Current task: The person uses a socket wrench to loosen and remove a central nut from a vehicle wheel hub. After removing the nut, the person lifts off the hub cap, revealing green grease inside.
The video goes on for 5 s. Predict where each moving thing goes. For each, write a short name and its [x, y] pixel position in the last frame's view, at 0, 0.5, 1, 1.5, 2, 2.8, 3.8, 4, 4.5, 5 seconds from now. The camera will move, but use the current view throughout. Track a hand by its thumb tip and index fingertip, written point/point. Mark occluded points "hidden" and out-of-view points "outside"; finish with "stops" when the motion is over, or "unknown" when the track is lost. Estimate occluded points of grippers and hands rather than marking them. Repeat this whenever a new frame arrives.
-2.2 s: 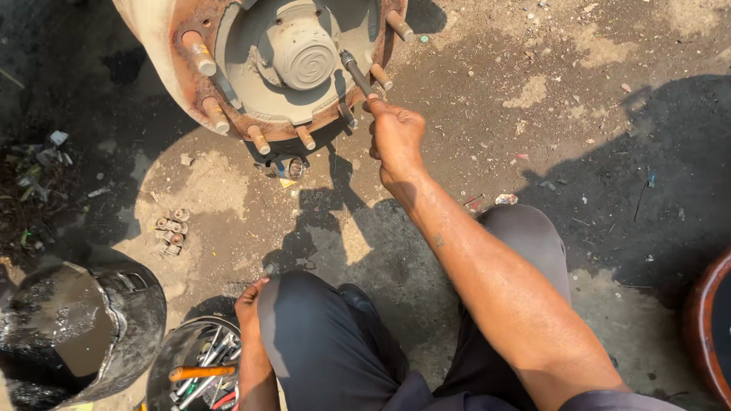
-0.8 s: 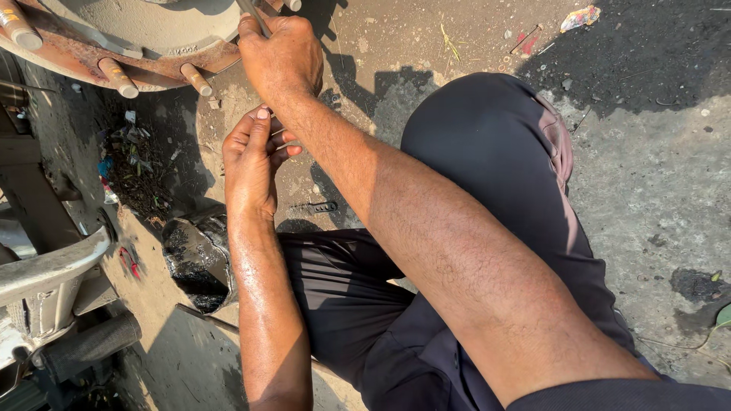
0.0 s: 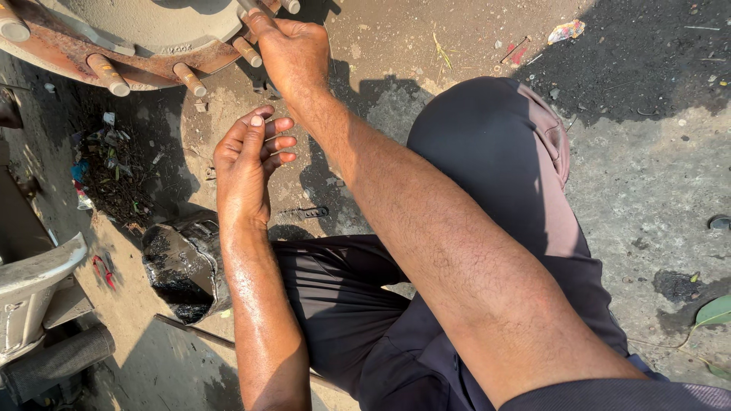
L-shaped metal socket wrench: [256, 9] [254, 28] [230, 63] [242, 83] [220, 77] hidden [241, 61] [253, 59] [242, 58] [259, 58]
left hand: [257, 115]/[273, 110] [241, 91]/[261, 90] [243, 65]/[264, 68] [248, 56]/[265, 62] [250, 65]/[266, 72] [206, 99]/[221, 100] [266, 44]/[285, 45] [279, 46]/[292, 48] [267, 43]/[288, 41] [268, 39]/[285, 39]
right hand: [251, 16]/[248, 29] [255, 41]/[259, 63] [248, 106]/[261, 87] [272, 102]/[280, 123] [263, 139]/[266, 109] [186, 124]/[184, 160] [261, 119]/[275, 118] [305, 121]/[293, 102] [261, 109]/[285, 118] [311, 74]/[288, 122]

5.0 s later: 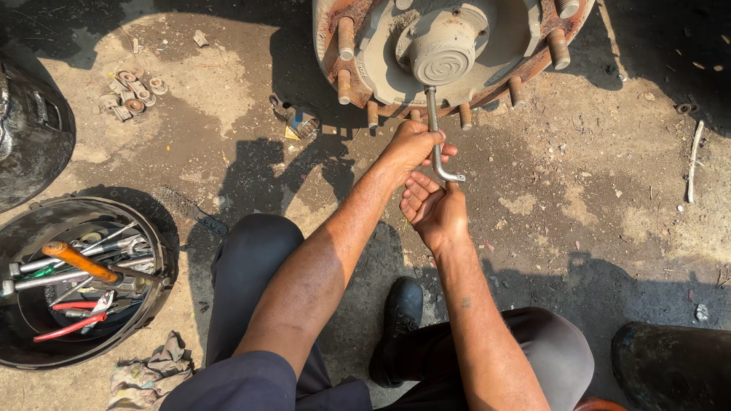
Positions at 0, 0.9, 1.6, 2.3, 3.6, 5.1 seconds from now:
L-shaped metal socket wrench: [434, 135] [437, 133] [436, 131] [435, 135] [432, 138] [436, 153]
left hand: [444, 133]/[447, 141] [438, 135]/[440, 145] [440, 132]/[442, 143] [439, 127]/[439, 137] [424, 122]/[432, 128] [410, 81]/[416, 89]
right hand: [456, 173]/[417, 175] [432, 171]/[424, 175] [457, 164]/[425, 172] [452, 174]/[418, 169] [441, 156]/[425, 156] [447, 171]/[433, 169]

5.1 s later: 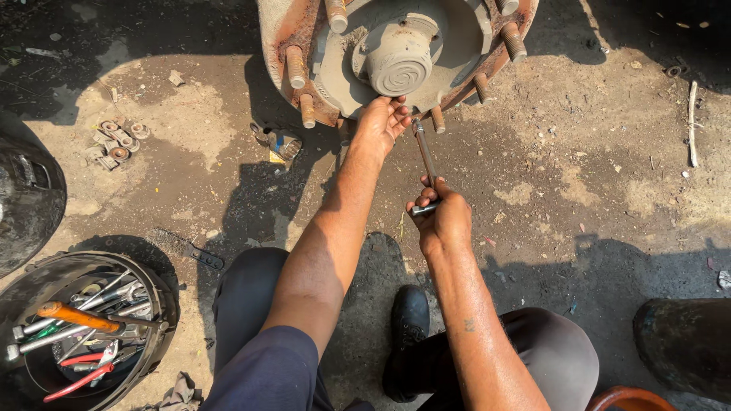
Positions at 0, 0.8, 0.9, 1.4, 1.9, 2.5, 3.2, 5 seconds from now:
L-shaped metal socket wrench: [426, 162] [442, 135] [446, 123] [418, 106] [411, 106] [396, 104] [393, 103] [382, 165]
small metal bolt: [402, 104] [399, 99] [394, 98] [375, 110] [359, 107] [377, 118] [381, 128] hidden
left hand: [392, 90]/[400, 96] [391, 94]/[396, 99] [389, 99]/[394, 102] [376, 114]/[374, 114] [365, 112]/[362, 87] [376, 119]/[378, 110] [385, 139]/[390, 118] [218, 351]/[218, 346]
right hand: [440, 179]/[425, 179] [457, 162]/[436, 158] [460, 153]/[439, 149] [432, 131]/[410, 133] [424, 132]/[407, 135] [398, 129]/[391, 130] [396, 129]/[395, 134] [371, 189]/[383, 165]

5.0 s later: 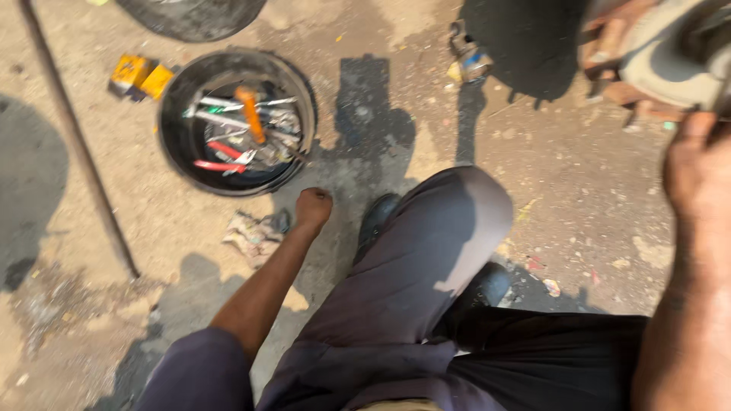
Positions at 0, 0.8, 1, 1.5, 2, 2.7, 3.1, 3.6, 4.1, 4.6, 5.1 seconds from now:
L-shaped metal socket wrench: [722, 100] outside outside outside outside outside outside outside outside outside outside
left hand: [328, 193]/[328, 190] outside outside outside outside outside outside outside outside outside outside
right hand: [675, 122]/[713, 102] outside outside outside outside [710, 125]/[648, 116] outside outside/[683, 120] [702, 140]/outside outside [688, 132]/[682, 128]

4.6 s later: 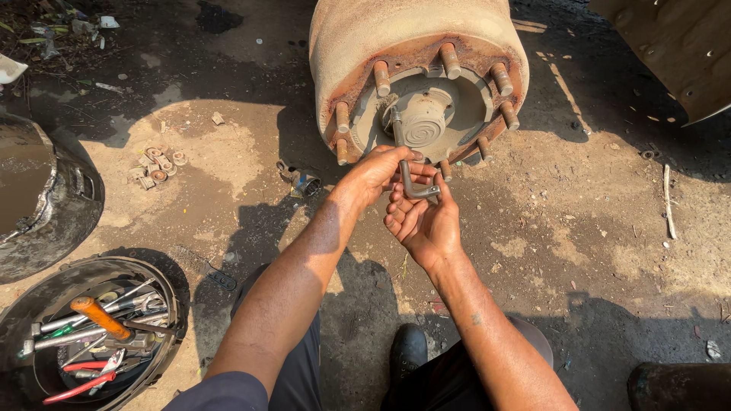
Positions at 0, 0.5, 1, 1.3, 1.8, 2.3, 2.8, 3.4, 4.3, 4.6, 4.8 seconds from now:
L-shaped metal socket wrench: [403, 162] [401, 168] [406, 166] [404, 166] [406, 164] [409, 161] [458, 161] stops
left hand: [413, 156]/[421, 164] [412, 156]/[416, 162] [411, 152]/[416, 162] [414, 152]/[418, 157] [413, 152]/[416, 162] [412, 150]/[417, 160] [397, 110]/[387, 123] [395, 113]/[380, 122] [384, 111]/[382, 125] stops
right hand: [438, 176]/[397, 189] [406, 206]/[404, 204] [397, 207]/[402, 194] [408, 200]/[393, 200] [397, 192]/[396, 193] [402, 178]/[396, 186] [459, 180]/[448, 191] [463, 174]/[454, 183] stops

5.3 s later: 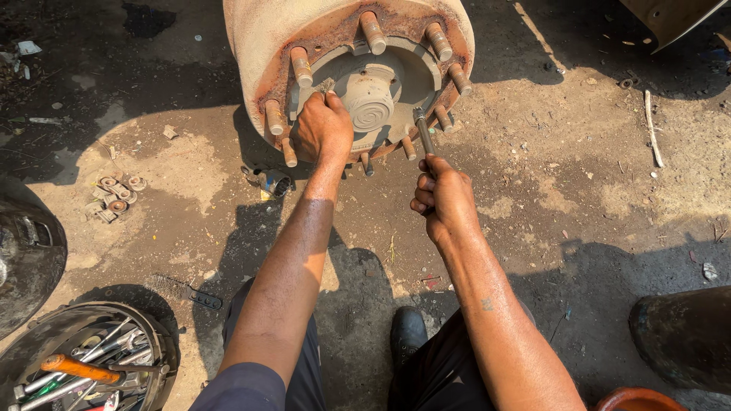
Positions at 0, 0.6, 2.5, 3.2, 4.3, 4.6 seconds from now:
L-shaped metal socket wrench: [427, 142] [430, 144] [361, 215] [263, 306] hidden hidden
grey domed metal hub cap: [369, 105] [369, 105] [369, 105] [369, 105] [370, 88] [407, 132]
small bolt with metal clip: [327, 87] [327, 83] [179, 398] hidden hidden hidden
left hand: [332, 92]/[331, 107] [335, 88]/[332, 101] [189, 386]/[184, 385] [249, 315]/[252, 307] [230, 331]/[229, 315] [193, 262]/[182, 245]
right hand: [433, 156]/[424, 167] [436, 156]/[426, 165] [375, 222]/[374, 237] [304, 199]/[308, 201] [391, 71]/[366, 84] [425, 111]/[406, 131]

